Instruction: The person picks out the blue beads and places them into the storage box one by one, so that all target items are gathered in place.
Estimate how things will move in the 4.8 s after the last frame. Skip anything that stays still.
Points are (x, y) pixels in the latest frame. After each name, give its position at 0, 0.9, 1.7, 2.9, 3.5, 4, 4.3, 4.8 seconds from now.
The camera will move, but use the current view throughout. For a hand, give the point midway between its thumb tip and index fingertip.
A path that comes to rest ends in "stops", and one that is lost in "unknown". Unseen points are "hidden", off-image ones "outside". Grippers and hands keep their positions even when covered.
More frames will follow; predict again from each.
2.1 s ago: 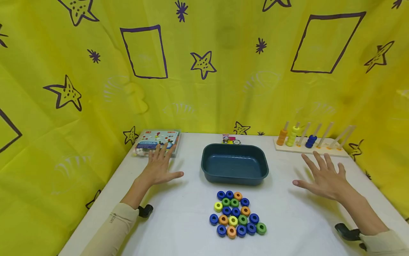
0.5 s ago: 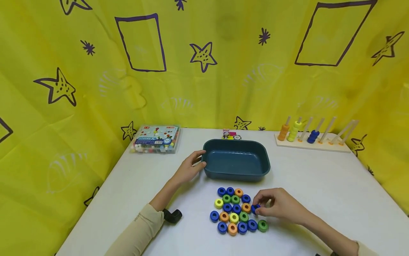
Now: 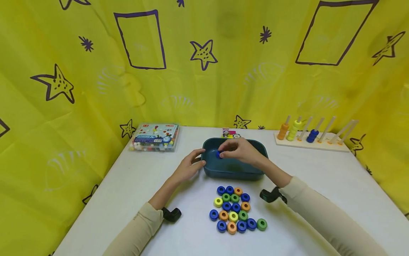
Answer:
blue ring bead: (219, 154) (212, 162) stops
blue ring bead: (245, 198) (245, 198) (245, 198) (214, 153) (212, 156) stops
right hand: (224, 155) (217, 159) (250, 198) (219, 153) (216, 156) (227, 162) (248, 205) (256, 228)

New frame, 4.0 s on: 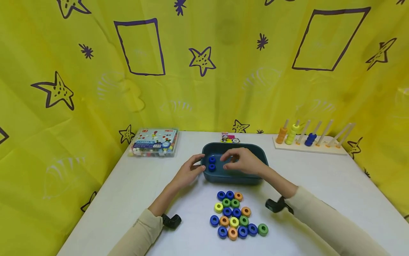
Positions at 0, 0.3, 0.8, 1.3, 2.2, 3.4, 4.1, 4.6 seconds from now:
blue ring bead: (252, 230) (252, 230) (253, 229) (254, 213) (220, 157) (221, 160) stops
blue ring bead: (242, 232) (242, 232) (242, 232) (242, 232) (242, 232) (242, 232) (244, 234) (237, 189)
right hand: (227, 166) (249, 209) (256, 232) (257, 213) (224, 157) (248, 226) (245, 236) (241, 191)

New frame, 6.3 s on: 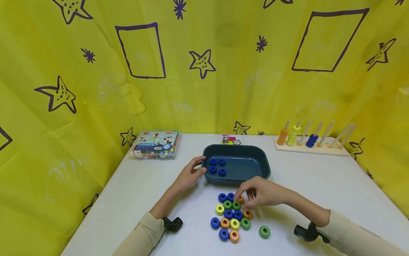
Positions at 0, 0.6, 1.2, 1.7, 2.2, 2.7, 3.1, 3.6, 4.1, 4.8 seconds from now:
blue ring bead: (238, 215) (238, 215) (239, 216) (234, 175) (231, 171) stops
blue ring bead: (215, 223) (215, 223) (215, 223) (215, 223) (215, 223) (215, 223) (215, 223) (214, 223) (214, 225) (229, 158)
right hand: (242, 205) (242, 214) (242, 218) (238, 177) (233, 171) (232, 170) (226, 204) (217, 224) (216, 226) (232, 159)

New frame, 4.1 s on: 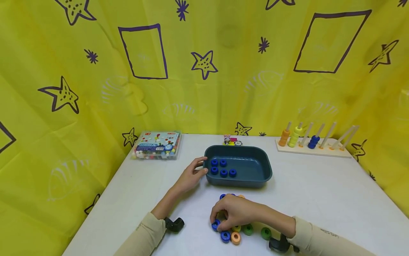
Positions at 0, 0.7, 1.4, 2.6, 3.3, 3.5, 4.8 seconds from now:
blue ring bead: (216, 225) (231, 159) (232, 163) stops
blue ring bead: (226, 236) (226, 236) (226, 236) (225, 237) (232, 181) (240, 165) hidden
right hand: (217, 227) (233, 159) (233, 162) (227, 239) (236, 183) (242, 168) (241, 190)

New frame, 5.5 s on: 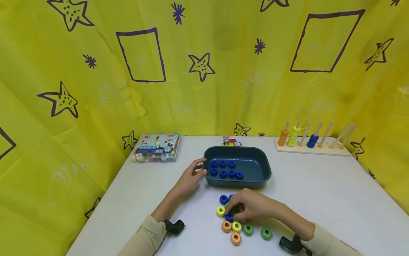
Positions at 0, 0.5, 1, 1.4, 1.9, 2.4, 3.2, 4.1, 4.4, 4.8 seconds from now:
blue ring bead: (229, 217) (229, 215) (236, 159) (237, 163) stops
blue ring bead: (231, 197) (231, 197) (231, 197) (231, 197) (231, 197) (231, 197) (232, 198) (228, 165) (227, 169) (226, 169)
right hand: (232, 218) (231, 215) (239, 161) (241, 163) (240, 162) (237, 191) (233, 199) (231, 164) stops

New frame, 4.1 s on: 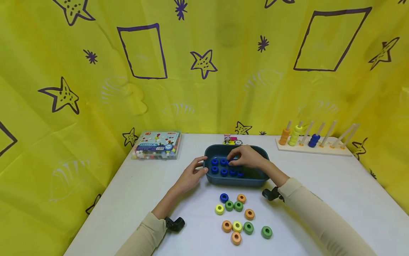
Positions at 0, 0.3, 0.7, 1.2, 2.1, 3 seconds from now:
blue ring bead: (224, 198) (224, 198) (224, 198) (224, 198) (223, 196) (218, 163)
right hand: (232, 163) (231, 166) (231, 166) (228, 188) (224, 196) (223, 163)

